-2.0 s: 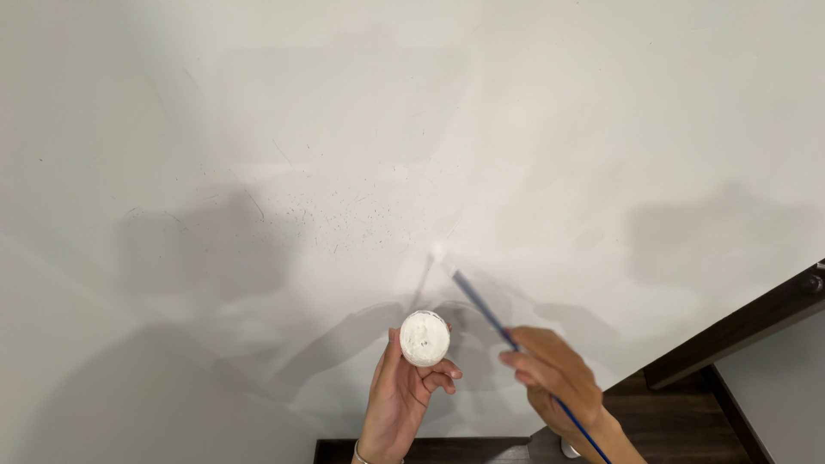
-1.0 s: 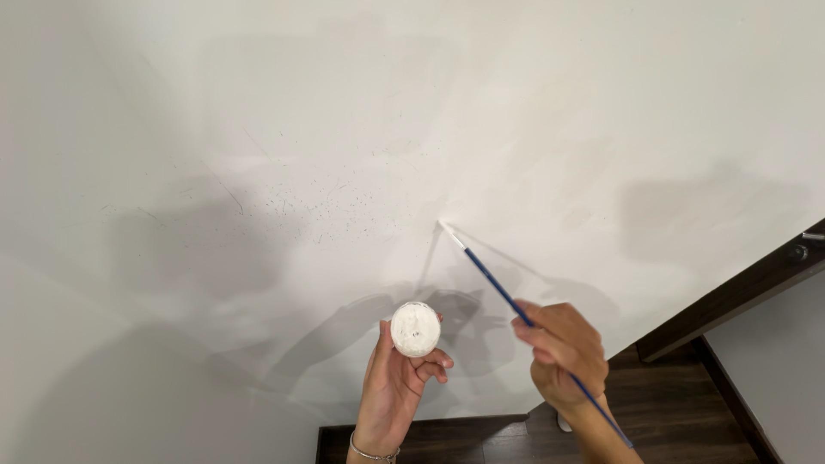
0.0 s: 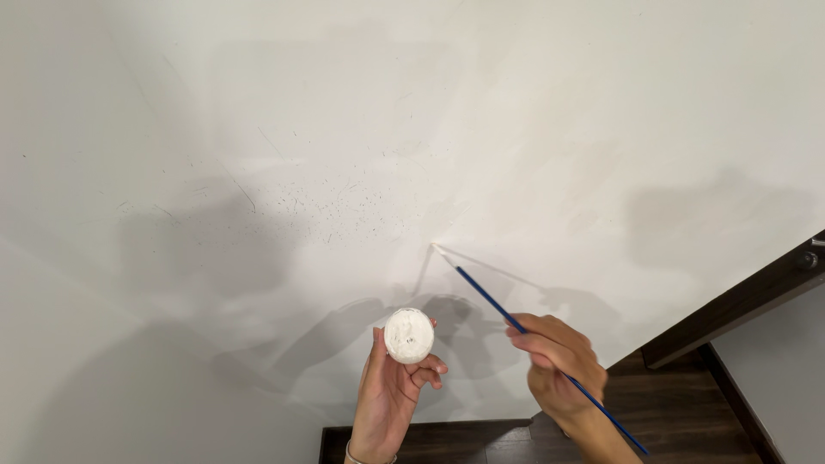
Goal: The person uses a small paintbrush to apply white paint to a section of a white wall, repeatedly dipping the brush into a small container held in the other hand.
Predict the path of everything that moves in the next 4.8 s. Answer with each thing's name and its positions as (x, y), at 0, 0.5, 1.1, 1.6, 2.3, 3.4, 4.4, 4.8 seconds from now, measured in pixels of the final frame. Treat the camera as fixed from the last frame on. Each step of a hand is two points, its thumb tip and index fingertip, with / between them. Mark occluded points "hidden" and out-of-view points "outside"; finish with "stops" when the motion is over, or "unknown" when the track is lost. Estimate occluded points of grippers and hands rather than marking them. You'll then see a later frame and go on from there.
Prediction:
blue-handled paintbrush: (538, 345) (532, 341) (525, 345) (542, 341) (517, 358) (528, 361) (552, 345) (562, 364)
right hand: (529, 350)/(525, 335) (521, 352)/(519, 347) (509, 349)/(506, 352) (537, 370)/(526, 347) (501, 359)/(500, 353) (518, 358)/(512, 345) (556, 356)/(536, 337) (569, 362)/(544, 348)

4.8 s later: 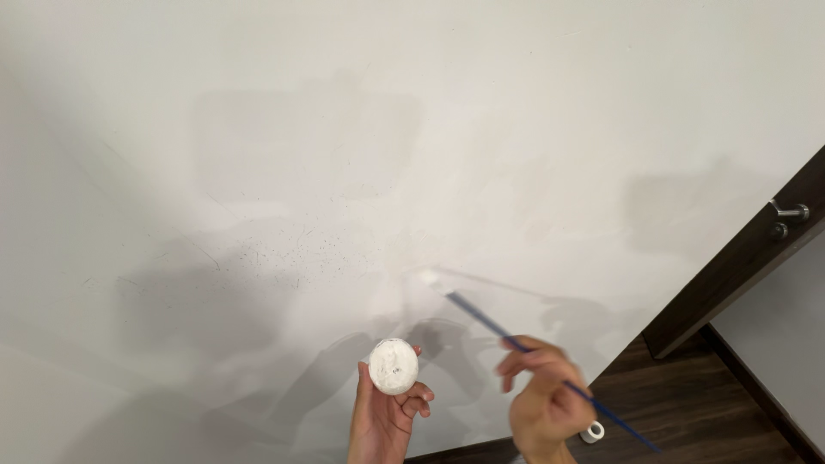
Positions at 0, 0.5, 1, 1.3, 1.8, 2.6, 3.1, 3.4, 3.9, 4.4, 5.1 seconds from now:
blue-handled paintbrush: (539, 360) (559, 357) (526, 357) (529, 357) (511, 351) (498, 345) (501, 355) (506, 351) (506, 356) (504, 363) (510, 357)
right hand: (544, 356)/(521, 347) (559, 357)/(532, 343) (530, 369)/(515, 352) (536, 369)/(522, 349) (506, 370)/(507, 351) (494, 356)/(492, 353) (491, 375)/(495, 369) (499, 362)/(499, 364) (500, 373)/(504, 370) (499, 376)/(498, 359) (504, 363)/(498, 362)

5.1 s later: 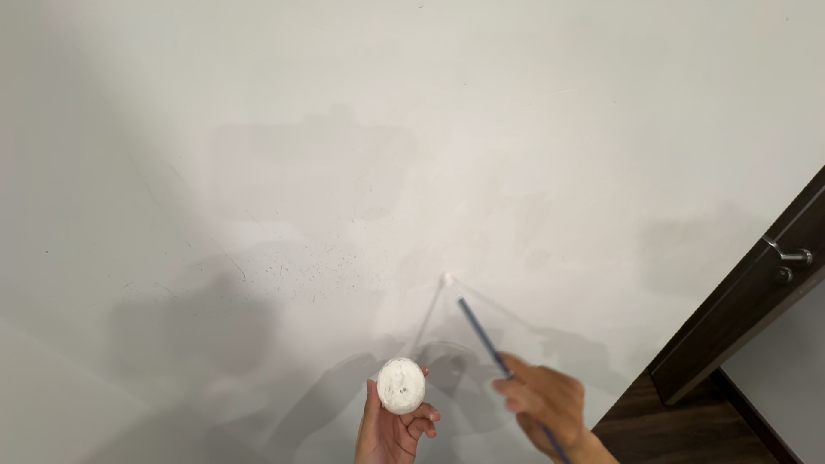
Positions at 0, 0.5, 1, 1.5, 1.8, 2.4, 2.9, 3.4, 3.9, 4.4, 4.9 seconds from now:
blue-handled paintbrush: (513, 382) (532, 417) (551, 421) (553, 416) (570, 406) (507, 394) (502, 376) (505, 376) (502, 383) (485, 400) (482, 403)
small round container of white paint: (401, 385) (410, 378) (426, 374) (436, 362) (426, 356) (405, 374) (405, 375) (401, 375) (402, 376) (399, 378) (396, 379)
left hand: (365, 379)/(406, 362) (380, 377)/(404, 352) (398, 371)/(421, 346) (404, 357)/(431, 336) (392, 351)/(438, 346) (371, 370)/(417, 360) (370, 371)/(417, 361) (367, 373)/(414, 360) (369, 372)/(416, 359) (364, 375)/(411, 361) (362, 377)/(409, 363)
right hand: (507, 387)/(501, 385) (568, 429)/(541, 424) (534, 416)/(523, 412) (533, 418)/(521, 414) (570, 414)/(543, 391) (495, 394)/(490, 384) (493, 387)/(487, 379) (499, 391)/(497, 377) (493, 403)/(487, 385) (472, 407)/(474, 390) (469, 418)/(471, 397)

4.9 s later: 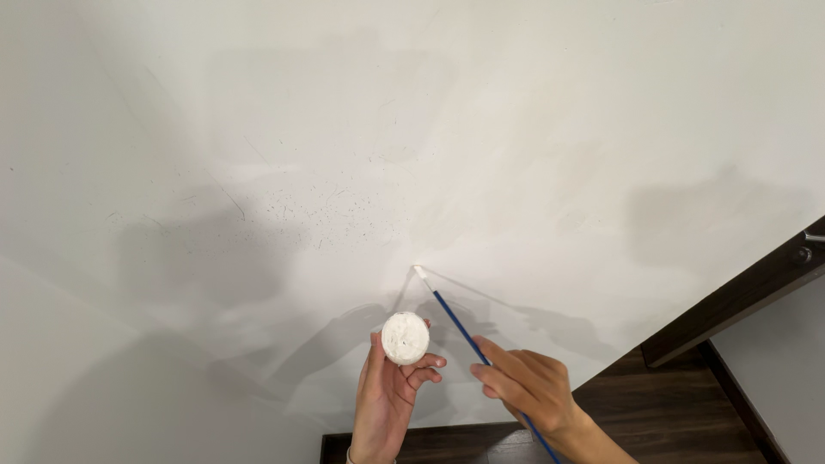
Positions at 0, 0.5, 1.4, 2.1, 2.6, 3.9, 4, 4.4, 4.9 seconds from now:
blue-handled paintbrush: (492, 369) (556, 330) (501, 367) (501, 368) (501, 369) (510, 365) (522, 353) (514, 374) (519, 376)
right hand: (478, 382)/(483, 362) (555, 333)/(533, 320) (485, 382)/(489, 362) (484, 375)/(486, 355) (479, 373)/(487, 357) (493, 375)/(497, 358) (507, 358)/(509, 346) (503, 381)/(507, 365) (504, 379)/(510, 363)

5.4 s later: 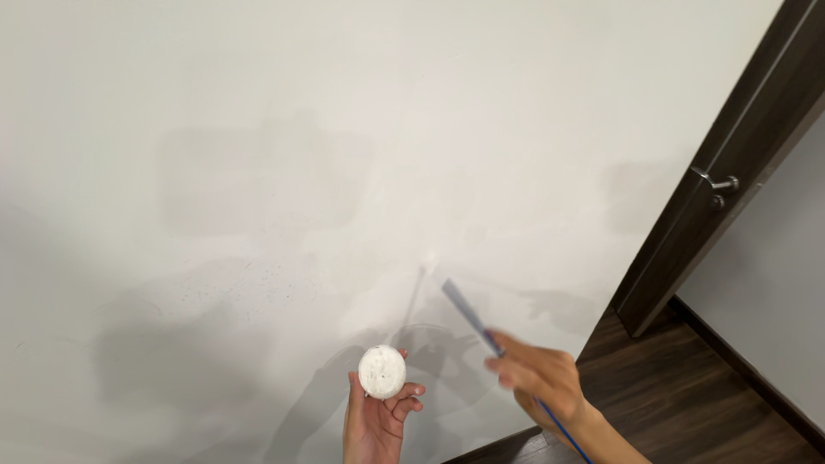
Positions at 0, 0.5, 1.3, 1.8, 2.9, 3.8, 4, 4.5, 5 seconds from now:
blue-handled paintbrush: (512, 367) (534, 350) (539, 411) (546, 392) (530, 365) (514, 352) (515, 365) (517, 374) (515, 373)
small round container of white paint: (382, 371) (389, 370) (423, 355) (425, 349) (417, 348) (415, 357) (414, 361) stops
left hand: (347, 373)/(388, 349) (356, 370)/(398, 351) (394, 354)/(414, 326) (394, 347)/(416, 319) (382, 342)/(430, 335) (380, 354)/(427, 342) (380, 356)/(426, 343) (379, 356)/(425, 345) (375, 358)/(418, 340)
right hand: (498, 371)/(492, 359) (524, 351)/(515, 349) (515, 405)/(506, 401) (526, 389)/(510, 387) (524, 381)/(515, 356) (507, 369)/(504, 353) (510, 379)/(505, 361) (500, 370)/(503, 355) (497, 373)/(497, 358)

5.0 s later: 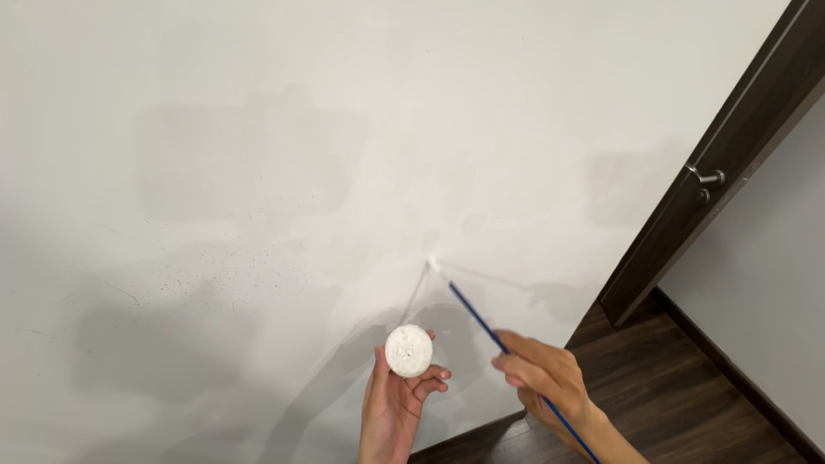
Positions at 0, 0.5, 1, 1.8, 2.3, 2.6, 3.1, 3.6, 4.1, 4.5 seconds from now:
blue-handled paintbrush: (517, 365) (520, 341) (547, 332) (506, 354) (509, 349) (505, 355) (503, 359) (482, 359) (601, 337) (538, 363)
right hand: (500, 364)/(499, 350) (525, 345)/(507, 337) (553, 339)/(532, 325) (495, 364)/(492, 350) (500, 364)/(499, 349) (492, 363)/(491, 352) (489, 367)/(490, 356) (471, 375)/(473, 363) (610, 348)/(583, 329) (526, 368)/(525, 352)

